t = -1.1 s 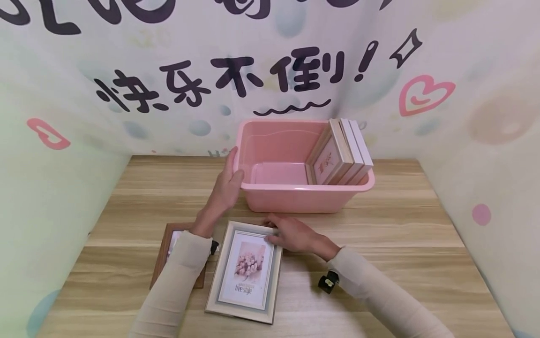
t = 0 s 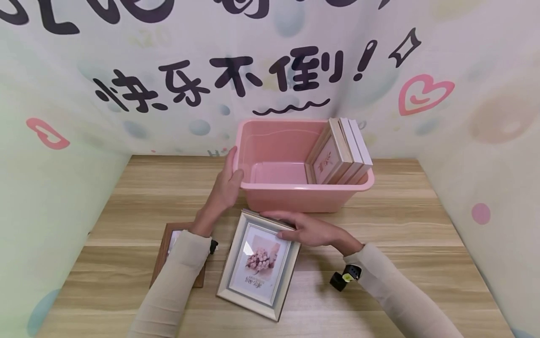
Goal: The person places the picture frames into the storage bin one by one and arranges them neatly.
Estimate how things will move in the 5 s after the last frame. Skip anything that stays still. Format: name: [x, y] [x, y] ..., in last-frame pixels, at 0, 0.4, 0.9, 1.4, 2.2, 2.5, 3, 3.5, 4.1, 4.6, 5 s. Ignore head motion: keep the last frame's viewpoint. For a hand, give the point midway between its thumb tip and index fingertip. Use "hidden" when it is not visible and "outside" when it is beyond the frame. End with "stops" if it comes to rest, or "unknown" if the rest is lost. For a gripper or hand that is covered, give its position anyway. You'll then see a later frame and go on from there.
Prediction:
silver picture frame with flower print: [259, 262] [265, 255] [274, 235] [288, 203] [309, 150] [317, 133] [323, 126] [318, 135] [313, 150] [307, 153] [309, 154]
right hand: [268, 223] [271, 222] [284, 205] [307, 170] [343, 119] [353, 106] [352, 106] [339, 117] [327, 133] [313, 139] [313, 140]

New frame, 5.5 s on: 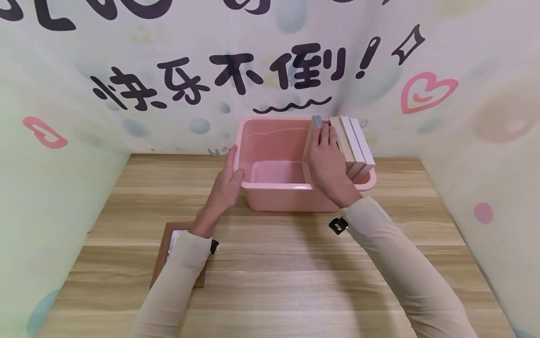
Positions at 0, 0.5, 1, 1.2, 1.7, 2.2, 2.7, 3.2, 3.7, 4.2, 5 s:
right hand: [318, 137] [320, 136] [324, 139] [325, 139] [340, 141] [344, 149] [356, 154] [352, 156] stops

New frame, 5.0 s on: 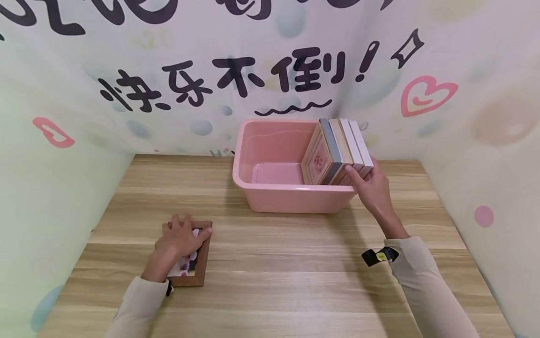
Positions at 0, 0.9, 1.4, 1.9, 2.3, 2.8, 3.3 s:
brown wooden picture frame: [184, 253] [185, 252] [187, 242] [185, 206] [192, 184] [204, 152] [237, 123]
left hand: [199, 224] [200, 228] [201, 218] [197, 180] [202, 157] [211, 125] [241, 96]

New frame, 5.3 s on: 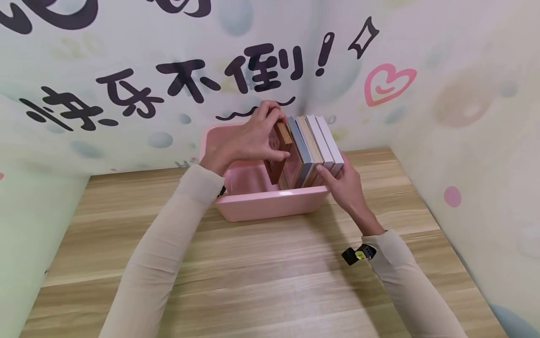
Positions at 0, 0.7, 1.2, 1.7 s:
brown wooden picture frame: [277, 151] [277, 163] [278, 169] [283, 168]
left hand: [286, 139] [286, 157] [284, 168] [288, 157]

